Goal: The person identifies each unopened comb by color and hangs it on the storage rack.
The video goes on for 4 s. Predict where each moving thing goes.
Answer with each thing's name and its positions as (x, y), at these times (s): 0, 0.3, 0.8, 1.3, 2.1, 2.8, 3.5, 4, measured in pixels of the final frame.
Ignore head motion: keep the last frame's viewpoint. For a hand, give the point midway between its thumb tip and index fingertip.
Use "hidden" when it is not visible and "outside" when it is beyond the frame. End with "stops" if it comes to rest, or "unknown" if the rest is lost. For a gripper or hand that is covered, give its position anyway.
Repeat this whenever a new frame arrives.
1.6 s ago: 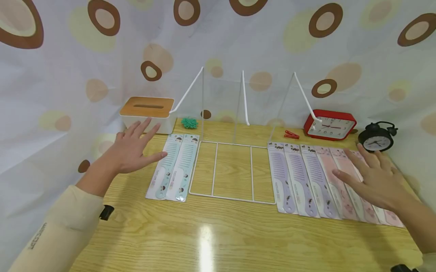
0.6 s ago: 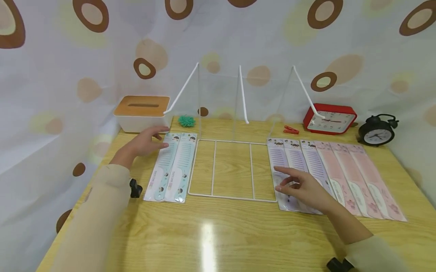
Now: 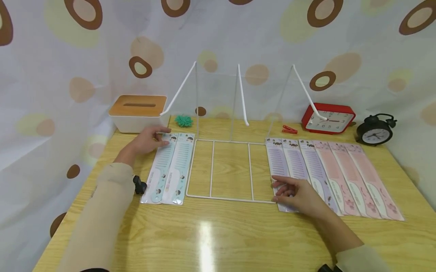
packaged mint green comb: (159, 168) (159, 168) (158, 171) (153, 184) (156, 183) (175, 150) (171, 159) (172, 165)
left hand: (177, 137) (178, 138) (180, 141) (170, 142) (157, 143) (159, 114) (171, 113) (171, 116)

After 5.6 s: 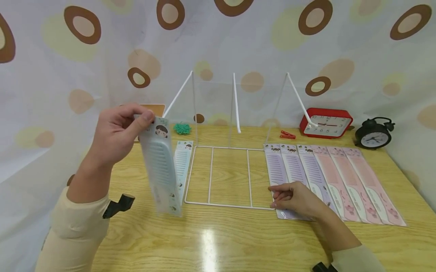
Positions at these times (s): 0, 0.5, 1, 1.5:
packaged mint green comb: (161, 168) (166, 168) (177, 146) hidden
left hand: (162, 120) (167, 119) (180, 102) unknown

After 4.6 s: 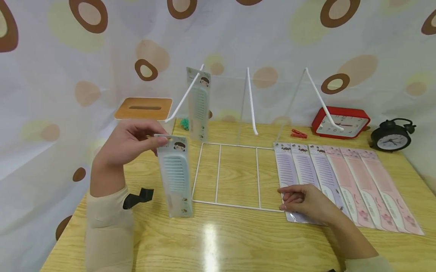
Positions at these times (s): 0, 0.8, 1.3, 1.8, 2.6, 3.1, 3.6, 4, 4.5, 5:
packaged mint green comb: (176, 178) (177, 165) (171, 162) (181, 138) (191, 125) stops
left hand: (174, 140) (170, 125) (171, 119) (184, 107) (193, 93) (178, 115) (198, 165) (204, 185) stops
right hand: (282, 196) (281, 197) (281, 197) (281, 197) (282, 197) (284, 195) (287, 166) (285, 157) (284, 156) (283, 154)

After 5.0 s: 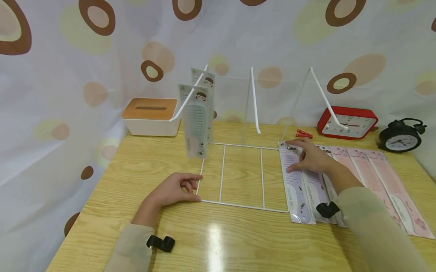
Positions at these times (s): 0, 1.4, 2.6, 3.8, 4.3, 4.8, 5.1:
packaged purple comb: (295, 181) (303, 178) (267, 184) (249, 144) (246, 120) (245, 118) (243, 116)
right hand: (288, 154) (317, 131) (290, 140) (267, 102) (265, 82) stops

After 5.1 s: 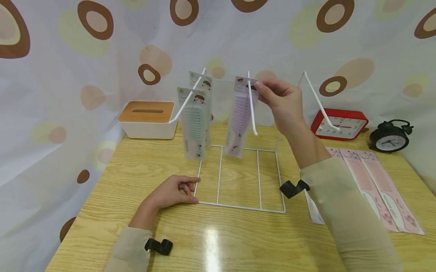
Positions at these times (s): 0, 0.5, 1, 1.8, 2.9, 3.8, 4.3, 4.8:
packaged purple comb: (313, 206) (313, 206) (313, 206) (313, 206) (312, 183) (307, 184) (286, 197) (258, 188)
right hand: (260, 86) (262, 110) (276, 140) (298, 149) (302, 136) (326, 142) (303, 151) (272, 136)

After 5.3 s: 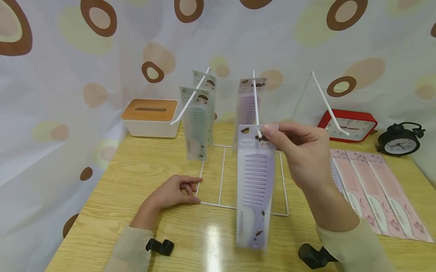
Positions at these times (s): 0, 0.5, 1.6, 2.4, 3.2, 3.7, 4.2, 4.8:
packaged purple comb: (255, 188) (248, 143) (245, 128) stops
packaged purple comb: (337, 180) (337, 180) (337, 180) (337, 180) (330, 188) (320, 193) (318, 198) (314, 212)
right hand: (267, 129) (265, 102) (272, 117) (299, 147) (314, 150) (323, 145) (336, 149) (328, 160)

